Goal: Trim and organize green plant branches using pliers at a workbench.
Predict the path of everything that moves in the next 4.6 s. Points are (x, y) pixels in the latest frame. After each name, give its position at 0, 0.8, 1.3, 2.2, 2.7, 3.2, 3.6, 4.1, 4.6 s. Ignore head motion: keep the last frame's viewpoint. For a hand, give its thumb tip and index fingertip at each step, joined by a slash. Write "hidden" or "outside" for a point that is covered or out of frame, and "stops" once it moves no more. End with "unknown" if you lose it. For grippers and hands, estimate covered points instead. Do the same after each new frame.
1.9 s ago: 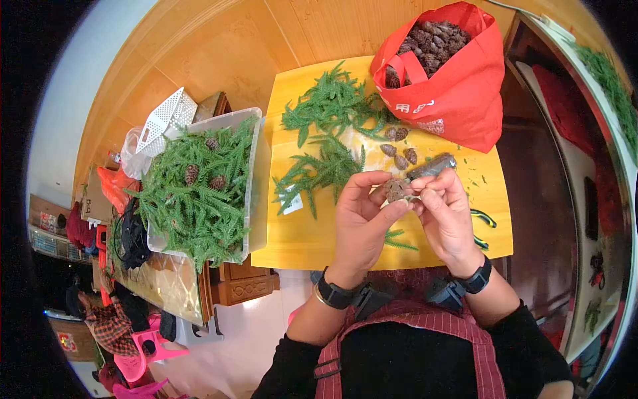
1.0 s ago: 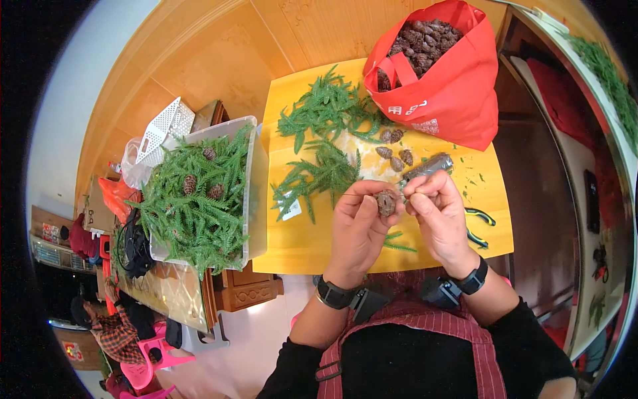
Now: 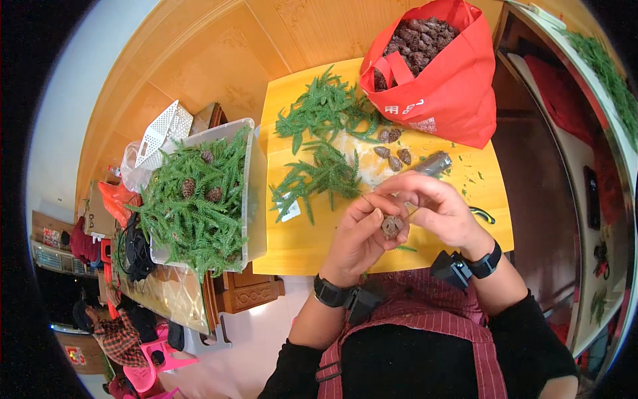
small brown pine cone: (392, 226) (388, 246) (389, 234) (393, 225) (395, 231) stops
thin piece of wire: (410, 213) (414, 243) (407, 235) (400, 216) (405, 218) (417, 232) (414, 227) (408, 225) (407, 221)
left hand: (371, 210)/(390, 212) (377, 228)/(397, 239) (378, 227)/(399, 222) (394, 235)/(397, 216) (393, 234)/(397, 217) (393, 240)/(394, 225) (387, 233)/(388, 220) (392, 237)/(393, 223) (399, 239)/(398, 225)
right hand: (411, 209)/(394, 185) (403, 264)/(367, 208) (409, 256)/(386, 216) (402, 230)/(401, 212) (410, 210)/(399, 206) (411, 204)/(413, 207) (410, 208)/(400, 199) (408, 233)/(401, 216) (409, 233)/(414, 228)

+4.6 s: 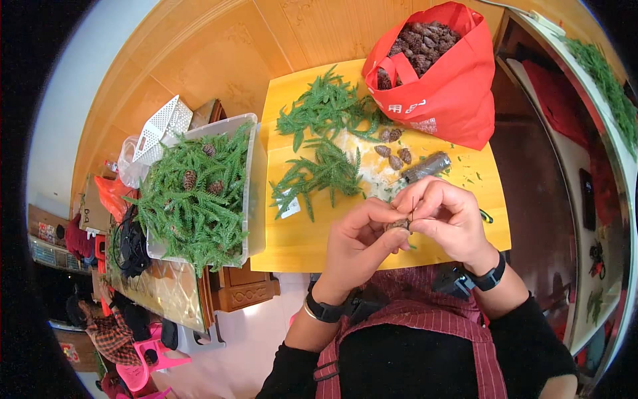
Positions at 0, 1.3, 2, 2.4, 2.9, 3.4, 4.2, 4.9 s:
small brown pine cone: (399, 226) (388, 205) (401, 209) (402, 207) (400, 205) (397, 203) (392, 200) (413, 215)
yellow and black needle-nose pliers: (484, 214) (471, 207) (457, 213) (456, 214) (454, 216) (452, 216) (451, 216) (454, 208)
thin piece of wire: (411, 214) (385, 182) (399, 191) (402, 193) (406, 191) (405, 189) (404, 185) (429, 206)
left hand: (403, 233)/(402, 219) (379, 206)/(382, 192) (389, 205)/(395, 193) (391, 206)/(395, 194) (390, 196)/(400, 193) (396, 205)/(398, 193) (404, 207)/(392, 184) (420, 224)/(411, 202)
right hand: (413, 226)/(417, 221) (486, 222)/(490, 214) (467, 242)/(474, 225) (465, 242)/(475, 230) (461, 240)/(477, 233) (456, 241)/(471, 236) (464, 243)/(469, 244) (466, 225)/(469, 211)

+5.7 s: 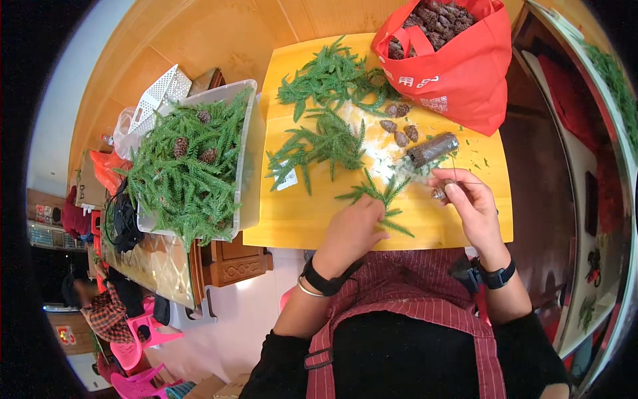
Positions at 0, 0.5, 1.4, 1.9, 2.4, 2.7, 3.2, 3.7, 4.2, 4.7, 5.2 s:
small brown pine cone: (441, 192) (447, 200) (437, 223) (444, 218) (436, 237) (427, 210) (427, 204) (427, 197) (425, 194) (426, 199) (418, 211)
green pine sprig: (379, 200) (384, 193) (404, 195) (406, 202) (401, 182) (414, 186) (424, 185) (424, 182) (422, 181) (420, 188) (419, 198)
thin piece of wire: (454, 171) hidden hidden hidden (421, 218) hidden hidden hidden hidden hidden hidden
left hand: (383, 232)/(376, 217) (372, 202)/(369, 193) (412, 225)/(376, 137) (405, 202)/(399, 183) (387, 184)/(382, 170) (400, 196)/(396, 179) (409, 197)/(405, 183) (411, 194)/(411, 182) (409, 196)/(409, 182) (421, 212)/(411, 187) (418, 218)/(407, 199)
right hand: (449, 186)/(435, 174) (456, 189)/(442, 181) (432, 236)/(430, 223) (440, 231)/(435, 221) (432, 242)/(435, 223) (421, 221)/(432, 201) (422, 218)/(440, 204) (428, 209)/(440, 195) (427, 208)/(442, 193) (426, 212)/(451, 194) (447, 213)/(459, 189)

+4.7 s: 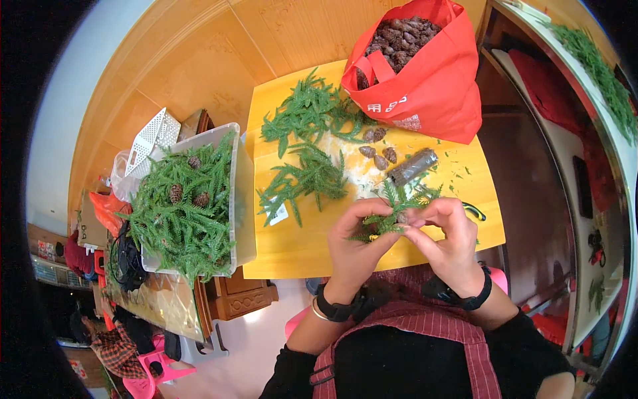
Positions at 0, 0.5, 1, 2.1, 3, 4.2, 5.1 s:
small brown pine cone: (404, 218) (397, 231) (407, 244) hidden hidden hidden (388, 269)
yellow and black needle-nose pliers: (467, 207) (467, 207) (467, 207) (467, 207) (467, 207) (467, 207) (485, 228)
green pine sprig: (395, 209) (395, 219) (394, 246) (402, 251) (404, 251) (400, 229) (397, 259)
thin piece of wire: hidden hidden (404, 220) (408, 225) (410, 235) (409, 197) hidden
left hand: (401, 231)/(387, 209) (398, 237)/(384, 221) (406, 250)/(399, 236) (409, 255)/(402, 244) (411, 258)/(404, 245) (401, 245)/(395, 232) (386, 263)/(379, 234)
right hand: (407, 230)/(427, 210) (424, 229)/(432, 205) (416, 222)/(410, 205) (417, 251)/(411, 230) (417, 251)/(421, 233) (431, 225)/(429, 213) (487, 247)/(496, 241)

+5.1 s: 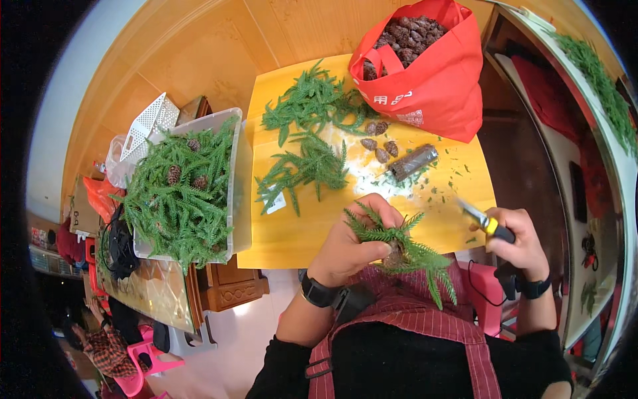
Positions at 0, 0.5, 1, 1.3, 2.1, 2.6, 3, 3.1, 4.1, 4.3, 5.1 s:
small brown pine cone: (393, 257) (393, 260) (394, 261) (396, 253) (403, 243) (397, 245) (374, 221) (368, 215) (397, 244) (398, 246) (385, 251)
yellow and black needle-nose pliers: (485, 222) (462, 234) (459, 234) (460, 231) (460, 225) (458, 225) (458, 218) (458, 223) (460, 227) (460, 228) (464, 238)
green pine sprig: (402, 247) (404, 250) (402, 252) (404, 243) (408, 233) (405, 236) (391, 209) (391, 211) (407, 235) (407, 237) (400, 247)
thin piece of wire: hidden hidden hidden hidden hidden hidden hidden hidden hidden (408, 208) (395, 215)
left hand: (391, 251)/(384, 222) (390, 256)/(390, 228) (391, 256)/(389, 229) (394, 252)/(388, 226) (402, 239)/(395, 216) (395, 244)/(388, 216) (393, 217)/(393, 205) (395, 221)/(390, 206) (397, 243)/(389, 215) (395, 242)/(390, 215) (385, 240)/(378, 221)
right hand: (487, 242)/(495, 237) (477, 257)/(484, 244) (472, 256)/(485, 240) (470, 251)/(487, 239) (473, 253)/(484, 238) (467, 248)/(483, 234) (469, 246)/(486, 239) (470, 250)/(485, 246) (475, 260)/(484, 246) (476, 260)/(498, 246) (484, 274)/(493, 257)

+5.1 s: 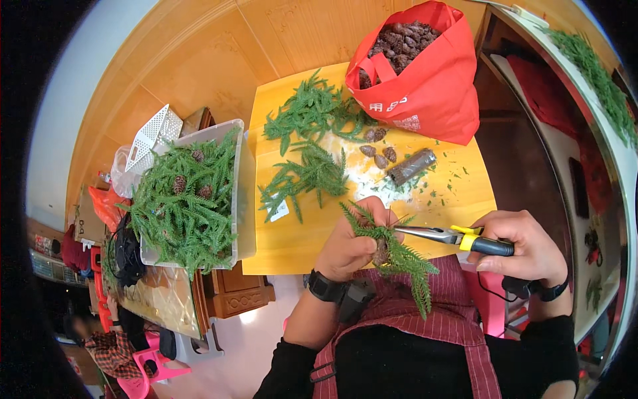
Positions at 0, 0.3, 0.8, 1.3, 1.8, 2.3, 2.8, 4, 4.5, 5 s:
yellow and black needle-nose pliers: (459, 238) (455, 238) (453, 227) (453, 231) (456, 233) (457, 232) (451, 224) (451, 228) (452, 221) (450, 230)
green pine sprig: (396, 249) (398, 250) (395, 223) (405, 247) (402, 255) (402, 257) (389, 223) (403, 253) (394, 225) (403, 256)
left hand: (380, 243)/(374, 225) (380, 245)/(375, 224) (395, 239)/(384, 213) (393, 248)/(390, 220) (381, 249)/(395, 226) (384, 253)/(394, 233) (397, 233)/(393, 213) (386, 248)/(395, 218) (394, 229)/(396, 213) (383, 249)/(395, 221)
right hand: (480, 274)/(490, 256) (474, 270)/(489, 256) (465, 258)/(487, 244) (465, 263)/(480, 245) (466, 265)/(476, 244) (465, 260)/(478, 239) (462, 254)/(477, 241) (464, 259)/(471, 241) (460, 251)/(474, 240) (461, 261)/(470, 244)

